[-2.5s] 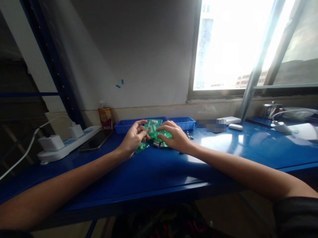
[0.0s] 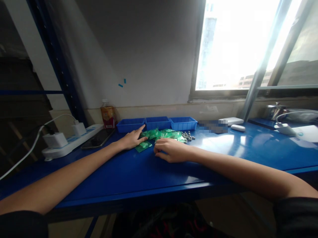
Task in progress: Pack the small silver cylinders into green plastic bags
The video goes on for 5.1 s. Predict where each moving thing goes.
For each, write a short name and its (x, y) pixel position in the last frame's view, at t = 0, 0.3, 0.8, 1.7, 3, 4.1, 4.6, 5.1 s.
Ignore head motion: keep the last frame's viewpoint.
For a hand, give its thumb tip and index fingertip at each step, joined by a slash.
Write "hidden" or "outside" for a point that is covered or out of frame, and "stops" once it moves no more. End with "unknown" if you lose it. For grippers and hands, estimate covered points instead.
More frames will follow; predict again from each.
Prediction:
small green plastic bag: (149, 135) (149, 135) (150, 129) (164, 131) (157, 136) (162, 137) (160, 142) (158, 143)
left hand: (147, 138)/(145, 126) (148, 138)/(148, 130) (150, 136)/(151, 124) (155, 133)/(154, 135) (154, 129)/(153, 130) (157, 143)/(157, 140) (159, 146)/(154, 147) (159, 149)/(156, 149)
right hand: (158, 156)/(156, 156) (156, 157)/(154, 156) (157, 140)/(157, 133) (161, 122)/(165, 126) (159, 129)/(158, 131) (160, 138)/(160, 132) (159, 143)/(159, 136) (159, 145)/(158, 136)

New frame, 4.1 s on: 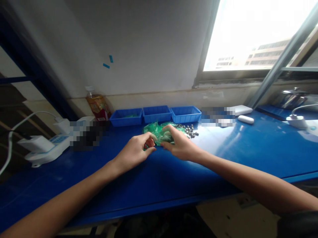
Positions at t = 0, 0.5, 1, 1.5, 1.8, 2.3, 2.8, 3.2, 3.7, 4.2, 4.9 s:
small green plastic bag: (162, 137) (160, 142) (158, 144) (160, 140) (159, 141) (157, 146) (157, 149) (156, 148) (158, 150) (164, 136) (164, 138)
left hand: (157, 149)/(157, 144) (159, 153)/(154, 152) (160, 157)/(157, 154) (162, 155)/(156, 151) (162, 154)/(156, 152) (160, 161)/(158, 158) (160, 164)/(159, 159) (161, 162)/(158, 158) (161, 168)/(155, 163) (160, 150)/(155, 150) (159, 149)/(155, 151)
right hand: (161, 144)/(160, 135) (160, 150)/(160, 141) (160, 152)/(158, 141) (160, 148)/(159, 135) (160, 151)/(158, 135) (159, 155)/(156, 140) (160, 157)/(154, 144) (159, 157)/(154, 144) (159, 160)/(155, 147) (159, 147)/(163, 131) (161, 146)/(161, 132)

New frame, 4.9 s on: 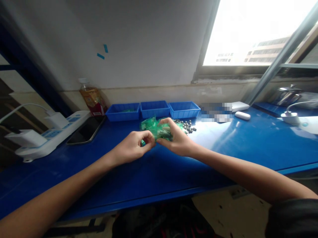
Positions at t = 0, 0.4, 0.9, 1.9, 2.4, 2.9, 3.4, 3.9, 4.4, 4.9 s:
small green plastic bag: (162, 133) (155, 144) (155, 144) (153, 146) (154, 147) (154, 148) (153, 148) (158, 138) (154, 132) (155, 125)
left hand: (157, 143)/(153, 146) (159, 158)/(154, 156) (159, 158)/(154, 156) (160, 160)/(154, 157) (160, 161)/(154, 158) (160, 160)/(154, 158) (159, 160)/(155, 158) (160, 148)/(156, 149) (150, 128)/(150, 127) (155, 139)/(159, 136)
right hand: (159, 140)/(159, 126) (158, 152)/(153, 139) (157, 153)/(152, 141) (157, 153)/(152, 143) (156, 155)/(152, 145) (156, 155)/(152, 146) (155, 155)/(152, 146) (157, 142)/(156, 137) (166, 137)/(152, 134) (160, 128)/(156, 128)

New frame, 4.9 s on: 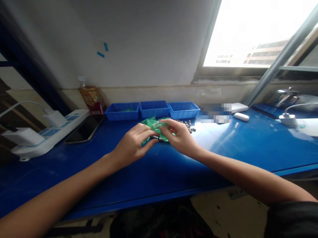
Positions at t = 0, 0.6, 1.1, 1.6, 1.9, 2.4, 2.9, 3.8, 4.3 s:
small green plastic bag: (155, 126) (129, 98) hidden hidden hidden hidden hidden hidden hidden
small green plastic bag: hidden (148, 125) (148, 125) (148, 125) (148, 125) (148, 125) (142, 123) (143, 127) (138, 121)
left hand: (155, 139)/(158, 137) (129, 103)/(123, 99) (137, 127)/(133, 128) (142, 128)/(141, 124) (141, 128)/(140, 120) (145, 128)/(143, 119) (141, 125)/(138, 120) (141, 127)/(143, 128) (130, 125)/(131, 122)
right hand: (160, 128)/(156, 128) (161, 132)/(152, 128) (166, 129)/(162, 125) (164, 143)/(158, 134) (162, 143)/(155, 134) (162, 140)/(156, 132) (154, 133)/(151, 125) (148, 128)/(148, 122) (150, 112)/(144, 126)

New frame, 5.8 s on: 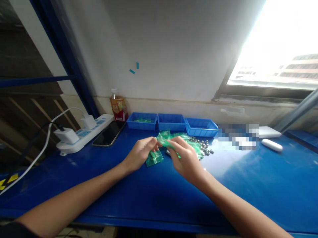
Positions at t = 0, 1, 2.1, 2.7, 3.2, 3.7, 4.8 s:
small green plastic bag: (164, 141) (162, 143) (158, 136) hidden hidden hidden hidden
small green plastic bag: hidden hidden hidden (165, 138) (167, 140) (182, 146) (170, 159)
left hand: (158, 141)/(159, 151) (160, 143)/(163, 146) (155, 131)/(152, 138) (160, 142)/(161, 139) (158, 141)/(163, 139) (162, 151)/(161, 153) (161, 157)/(165, 163)
right hand: (171, 148)/(163, 148) (172, 146)/(165, 145) (170, 147)/(165, 144) (172, 157)/(170, 153) (174, 153)/(169, 157) (180, 145)/(180, 146) (177, 154)/(172, 156)

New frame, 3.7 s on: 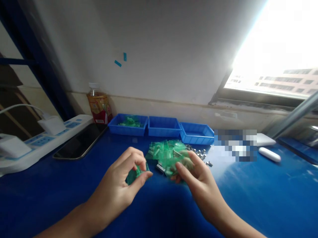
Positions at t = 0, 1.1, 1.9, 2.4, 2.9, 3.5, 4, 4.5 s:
small green plastic bag: (178, 163) (160, 183) (158, 180) (169, 166) (155, 167) (160, 169) (152, 172) (161, 186)
left hand: (150, 171)/(149, 173) (148, 180)/(154, 189) (144, 181)/(149, 186) (147, 173)/(153, 180) (147, 170)/(148, 173) (147, 171)/(152, 173) (149, 163)/(145, 164) (146, 194)/(159, 206)
right hand: (176, 163)/(175, 161) (170, 177)/(164, 178) (172, 174)/(163, 175) (173, 171)/(167, 168) (170, 186)/(159, 178) (172, 174)/(165, 179) (171, 191)/(152, 193) (167, 172)/(168, 187)

